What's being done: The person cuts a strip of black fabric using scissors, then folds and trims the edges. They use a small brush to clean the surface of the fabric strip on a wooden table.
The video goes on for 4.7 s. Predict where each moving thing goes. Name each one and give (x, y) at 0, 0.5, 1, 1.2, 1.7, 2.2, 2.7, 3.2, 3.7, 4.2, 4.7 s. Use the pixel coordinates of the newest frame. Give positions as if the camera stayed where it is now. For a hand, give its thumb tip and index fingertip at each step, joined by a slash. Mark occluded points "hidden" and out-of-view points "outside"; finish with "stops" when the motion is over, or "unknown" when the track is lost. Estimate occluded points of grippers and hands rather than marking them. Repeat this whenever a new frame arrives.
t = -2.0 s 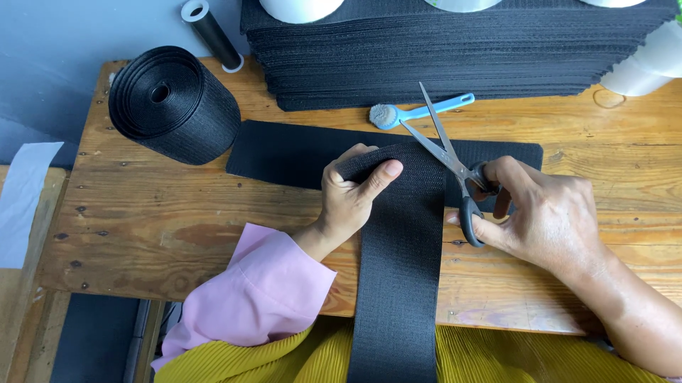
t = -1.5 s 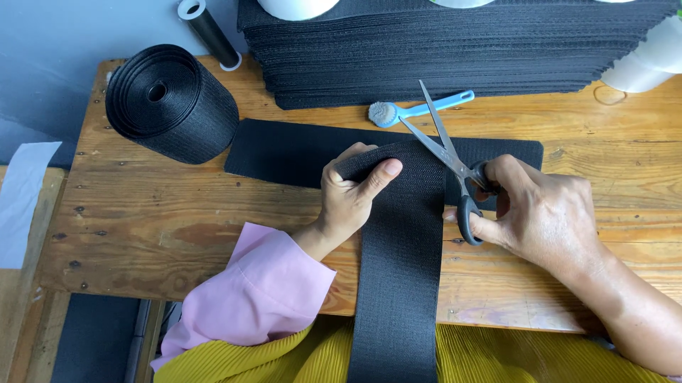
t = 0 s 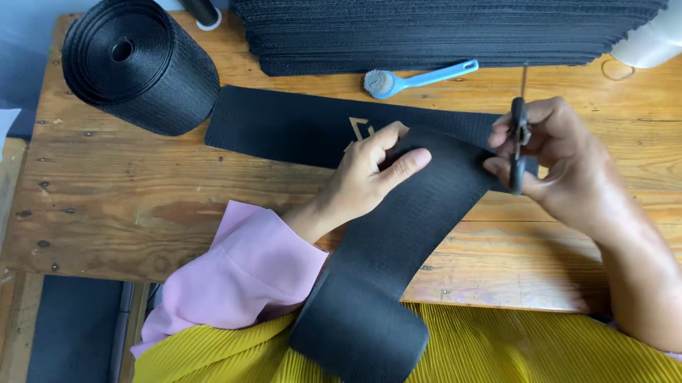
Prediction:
black-handled scissors: (521, 132) (528, 157) (480, 170) (465, 183) (457, 192) (668, 81) (596, 91) (562, 113) (529, 112) (531, 106) (493, 112)
plain black fabric strip: (368, 266) (340, 270) (326, 262) (324, 263) (317, 260) (383, 192) (319, 132) (265, 103) (347, 167) (306, 151) (263, 133)
left hand: (424, 158)/(415, 156) (426, 175)/(431, 159) (426, 193)/(399, 194) (427, 201)/(414, 194) (424, 208)/(411, 201) (342, 185)/(385, 137) (349, 189)/(372, 171) (385, 183)/(396, 162) (414, 152)/(408, 117) (347, 126)/(403, 109) (311, 104)/(363, 80)
right hand: (491, 169)/(513, 133) (537, 199)/(548, 157) (498, 197)/(495, 156) (462, 203)/(467, 178) (458, 204)/(459, 181) (579, 116)/(608, 101) (524, 126)/(541, 108) (486, 139)/(505, 119) (478, 150)/(503, 121) (479, 140)/(501, 118) (474, 160)/(524, 128)

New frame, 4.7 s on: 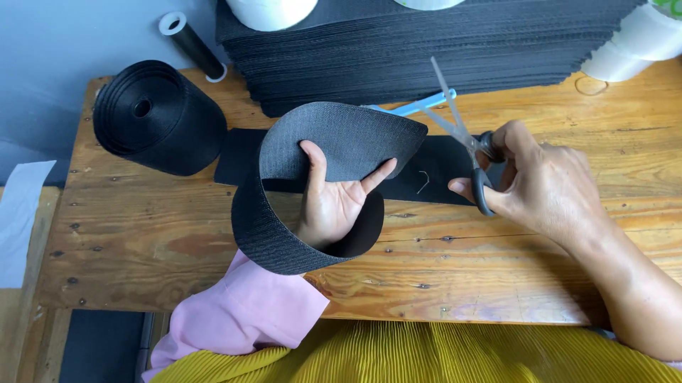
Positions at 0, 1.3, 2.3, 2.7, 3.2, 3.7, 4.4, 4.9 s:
black-handled scissors: (470, 143) (457, 156) (459, 155) (458, 159) stops
left hand: (304, 147)/(349, 124) (304, 149)/(348, 127) (310, 150)/(347, 131) (314, 151)/(352, 130) stops
right hand: (458, 187)/(501, 154) (450, 190)/(497, 168) (453, 192)/(501, 170) (452, 195)/(500, 172) (454, 196)/(503, 170) (453, 198)/(503, 173) stops

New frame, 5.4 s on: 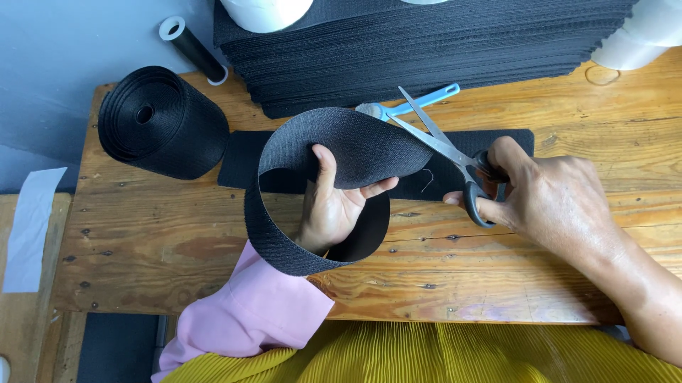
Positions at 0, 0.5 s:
black-handled scissors: (460, 160) (512, 129)
right hand: (453, 201)/(508, 174) (500, 167)/(538, 147)

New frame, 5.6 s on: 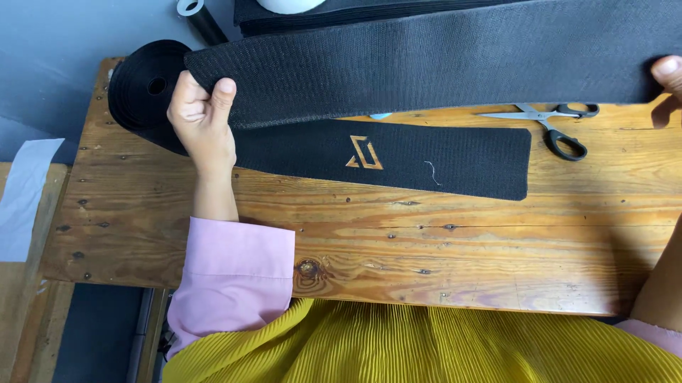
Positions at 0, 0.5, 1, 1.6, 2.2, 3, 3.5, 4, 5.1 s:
plain black fabric strip: (437, 62) (432, 89) (437, 87) (421, 88) (440, 82) (443, 74) (439, 69) (430, 84) (419, 112)
left hand: (226, 79)/(222, 80) (231, 80)/(218, 73) (227, 88)/(216, 71) (200, 104)/(218, 64) (233, 92)/(221, 82) (246, 100)/(246, 99) (227, 83)/(233, 96) (219, 83)/(215, 79) (250, 88)/(232, 81)

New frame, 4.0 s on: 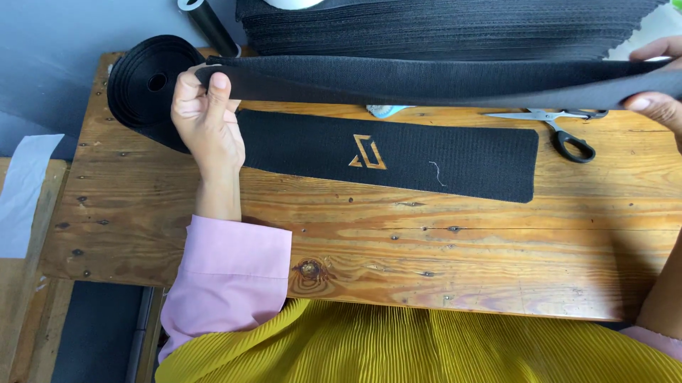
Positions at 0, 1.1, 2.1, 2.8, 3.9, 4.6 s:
plain black fabric strip: (437, 81) (425, 109) (427, 115) (427, 136) (429, 159) (429, 146)
left hand: (220, 78)/(215, 73) (251, 83)/(233, 76) (294, 122)/(301, 98) (342, 160)/(352, 105) (414, 172)/(416, 139) (392, 149)/(403, 132)
right hand: (630, 96)/(637, 54) (553, 151)/(564, 99) (533, 133)/(543, 106) (505, 130)/(478, 122) (453, 163)/(448, 146) (462, 148)/(452, 137)

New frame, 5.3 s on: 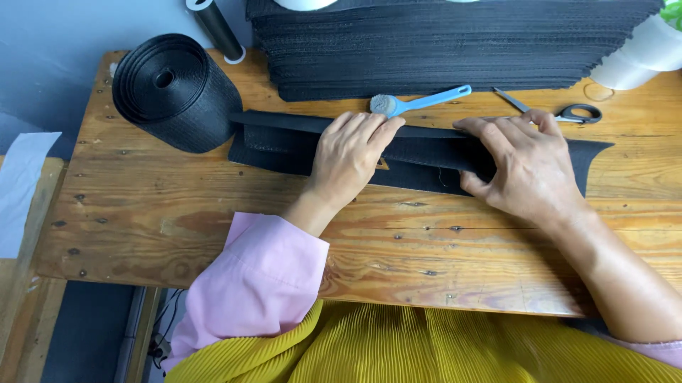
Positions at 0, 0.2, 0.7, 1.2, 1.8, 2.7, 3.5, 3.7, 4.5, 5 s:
plain black fabric strip: (424, 147) (428, 144) (437, 145) (427, 136) (412, 131) (420, 128) (424, 125) (423, 128) (423, 126) (428, 133)
left hand: (392, 124)/(400, 122) (382, 166)/(403, 108) (393, 179)/(399, 127) (368, 150)/(377, 126) (366, 118)/(375, 111) (336, 121)/(360, 100) (333, 138)/(354, 109) (350, 139)/(357, 115) (357, 152)/(364, 113) (384, 154)/(377, 122)
right hand: (465, 167)/(461, 122) (479, 155)/(461, 120) (488, 153)/(467, 111) (480, 148)/(476, 122) (477, 131)/(461, 119) (495, 158)/(500, 108) (497, 174)/(508, 122) (500, 141)/(498, 114) (511, 114)/(509, 129) (525, 109)/(519, 121)

